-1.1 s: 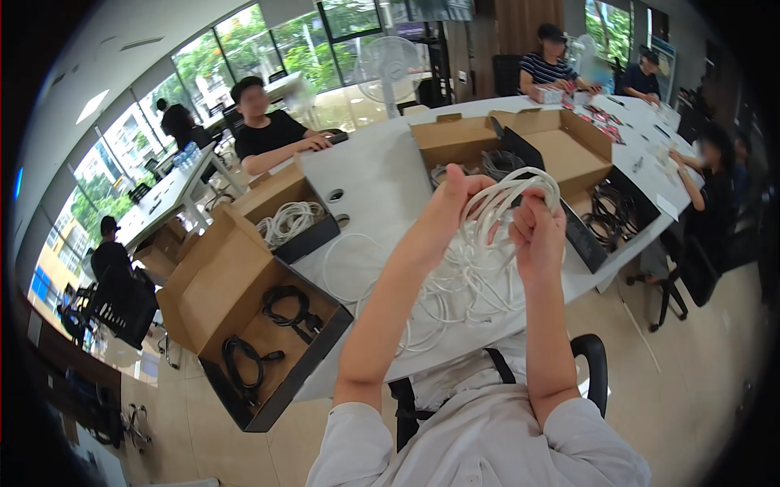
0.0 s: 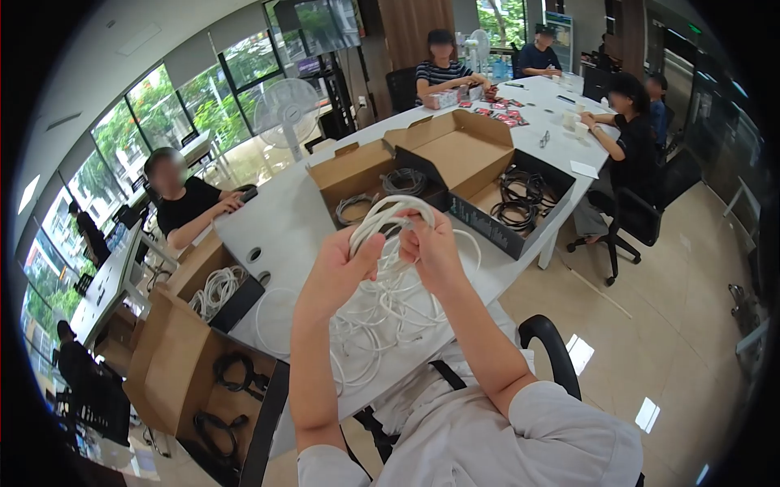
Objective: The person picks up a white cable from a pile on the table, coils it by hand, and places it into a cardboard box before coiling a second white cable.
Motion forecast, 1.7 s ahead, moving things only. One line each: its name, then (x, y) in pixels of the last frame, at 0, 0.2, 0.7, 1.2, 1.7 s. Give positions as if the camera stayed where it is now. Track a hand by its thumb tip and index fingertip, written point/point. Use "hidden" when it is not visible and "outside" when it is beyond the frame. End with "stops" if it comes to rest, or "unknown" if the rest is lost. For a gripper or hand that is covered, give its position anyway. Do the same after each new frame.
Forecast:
white coiled cable: (392, 223) (374, 220) (280, 206) (332, 210) (361, 220)
left hand: (375, 230)/(381, 248) (343, 218)/(350, 246) (223, 216)/(238, 241) (267, 205)/(277, 234) (307, 202)/(314, 232)
right hand: (408, 212)/(399, 215) (397, 216)/(387, 203) (366, 231)/(343, 262) (406, 202)/(390, 215) (417, 205)/(395, 217)

